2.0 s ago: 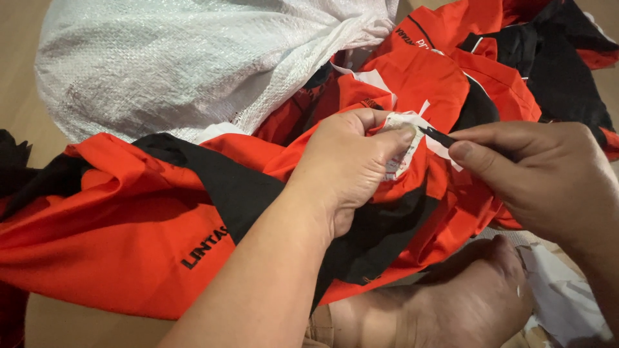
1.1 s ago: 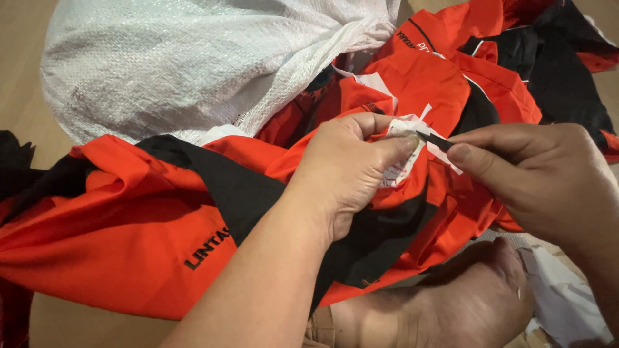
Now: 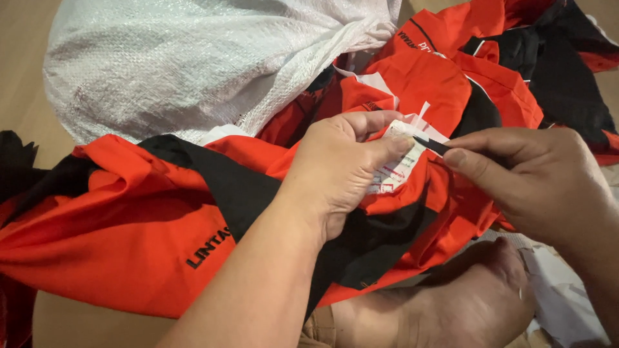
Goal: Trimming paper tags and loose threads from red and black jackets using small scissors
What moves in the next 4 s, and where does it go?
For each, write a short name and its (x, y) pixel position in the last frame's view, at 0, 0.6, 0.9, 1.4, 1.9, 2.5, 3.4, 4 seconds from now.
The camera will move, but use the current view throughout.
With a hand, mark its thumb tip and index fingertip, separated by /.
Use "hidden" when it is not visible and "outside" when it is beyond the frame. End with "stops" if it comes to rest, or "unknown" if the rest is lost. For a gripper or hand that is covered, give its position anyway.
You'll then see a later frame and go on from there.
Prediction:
red and black jacket: (256, 198) (259, 199) (266, 200) stops
left hand: (412, 141)/(407, 115) (414, 141)/(418, 117) (401, 134)/(402, 97) (408, 133)/(397, 97) (417, 134)/(400, 79) (419, 141)/(409, 85) (423, 138)/(408, 100) (429, 144)/(402, 78)

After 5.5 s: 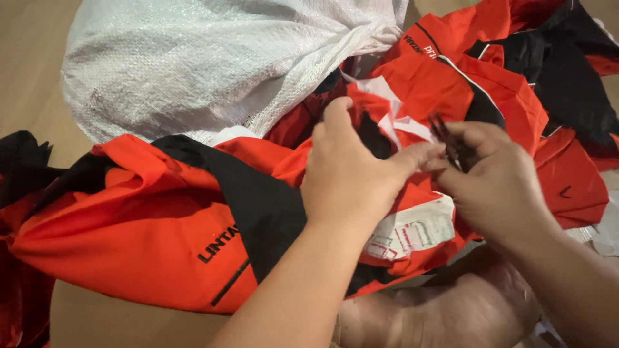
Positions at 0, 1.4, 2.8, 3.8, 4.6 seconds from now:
small black thread snips: (449, 143) (463, 114) (432, 113) (477, 129) (478, 91)
red and black jacket: (273, 198) (275, 194) (286, 197) (299, 191) (300, 189)
left hand: (438, 146)/(352, 107) (353, 158)/(359, 155) (372, 107)/(391, 106) (433, 96)/(416, 75) (446, 99)/(428, 87)
right hand: (430, 165)/(436, 129) (427, 118)/(431, 113) (443, 128)/(433, 130) (475, 112)/(476, 129) (484, 103)/(481, 115)

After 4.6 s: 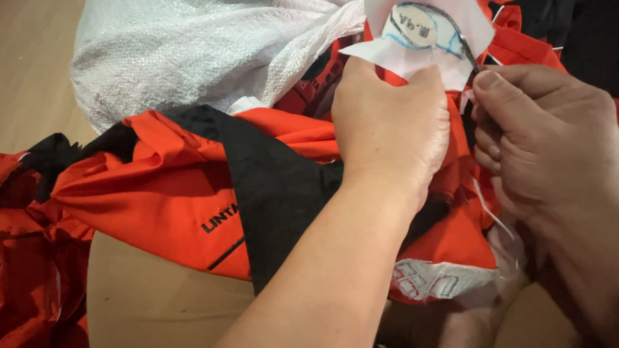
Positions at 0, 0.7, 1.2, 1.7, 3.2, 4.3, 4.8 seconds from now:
small black thread snips: (471, 60) (453, 98) (490, 127) (473, 123) (469, 121) (463, 110) (466, 133)
red and black jacket: (280, 177) (271, 174) (267, 177) (272, 180) (273, 179) stops
left hand: (422, 73)/(411, 61) (366, 58)/(358, 78) (377, 92)/(384, 115) (401, 99)/(379, 123) (410, 101)/(384, 123) (441, 113)/(447, 128) (396, 88)/(395, 127)
right hand: (478, 73)/(475, 87) (446, 108)/(442, 83) (488, 98)/(450, 147) (470, 95)/(441, 141) (471, 99)/(443, 137) (468, 100)/(467, 134) (458, 109)/(477, 157)

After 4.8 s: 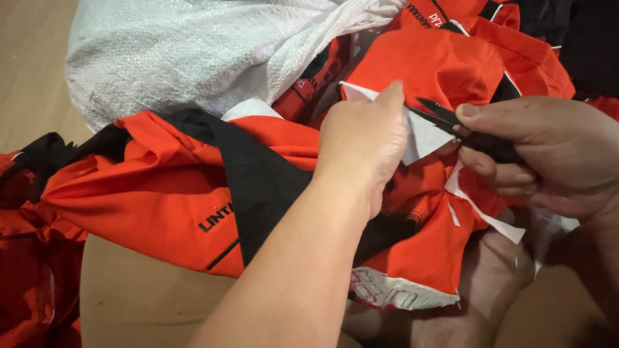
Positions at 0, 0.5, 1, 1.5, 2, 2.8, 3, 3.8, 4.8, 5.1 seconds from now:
small black thread snips: (466, 131) (471, 142) (484, 136) (491, 134) (490, 135) (476, 156) (476, 147) (478, 148) (421, 127) (426, 141)
left hand: (396, 86)/(396, 125) (398, 113)/(399, 123) (419, 116)/(407, 118) (426, 113)/(410, 117) (428, 108)/(406, 117) (403, 98)/(417, 122) (394, 115)/(394, 103) (408, 125)/(385, 106) (392, 141)/(375, 114) (363, 93)/(374, 122)
right hand: (459, 107)/(478, 156) (463, 120)/(469, 165) (467, 115)/(464, 145) (471, 112)/(466, 140) (469, 114)/(464, 135) (438, 131)/(417, 155) (456, 126)/(457, 153) (453, 127)/(452, 133) (437, 134)/(447, 139) (424, 136)/(435, 162)

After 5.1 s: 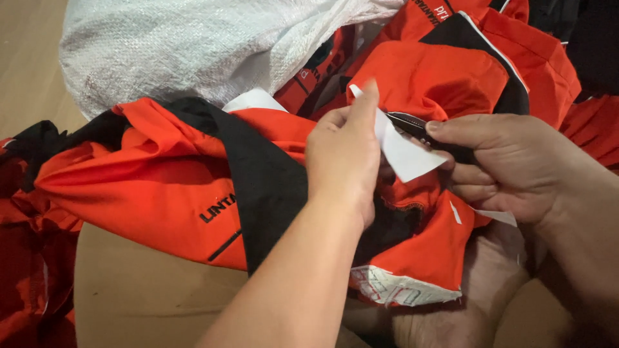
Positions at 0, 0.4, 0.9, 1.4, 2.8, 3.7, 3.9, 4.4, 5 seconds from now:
small black thread snips: (430, 135) (470, 151) (455, 103) (458, 99) (506, 129) (448, 108) (450, 102) (477, 92) (491, 141)
red and black jacket: (277, 171) (271, 169) (269, 170) (270, 172) (273, 172) (290, 178) stops
left hand: (369, 84)/(378, 115) (377, 125)/(370, 121) (404, 107)/(386, 123) (407, 104)/(391, 116) (380, 102)/(371, 107) (438, 153)/(435, 173) (417, 136)/(417, 132) (418, 113)/(400, 96) (411, 117)/(416, 114)
right hand: (429, 130)/(440, 157) (439, 141)/(447, 155) (473, 103)/(499, 140) (479, 99)/(503, 123) (476, 113)/(494, 139) (421, 126)/(430, 143) (426, 113)/(442, 139) (485, 90)/(463, 87) (472, 118)/(455, 144)

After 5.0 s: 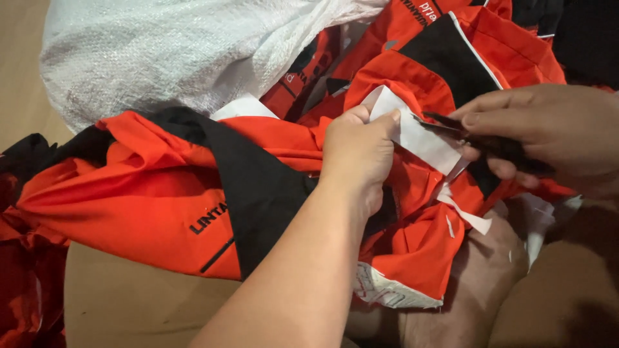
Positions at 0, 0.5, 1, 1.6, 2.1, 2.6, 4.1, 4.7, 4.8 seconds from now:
small black thread snips: (478, 138) (468, 131) (459, 131) (446, 132) (450, 131) (449, 130) (450, 129) (436, 117) (449, 122)
left hand: (397, 117)/(402, 114) (392, 106)/(389, 90) (393, 107)/(394, 108) (385, 109)/(384, 99) (389, 117)/(387, 93) (387, 119)/(381, 90) (391, 121)/(389, 96) (386, 109)/(380, 106) (388, 108)/(386, 100)
right hand: (459, 116)/(443, 143) (460, 95)/(452, 148) (449, 112)/(450, 139) (443, 113)/(438, 147) (446, 112)/(440, 150) (446, 114)/(446, 147) (442, 114)/(467, 151) (446, 111)/(471, 148) (447, 108)/(477, 154)

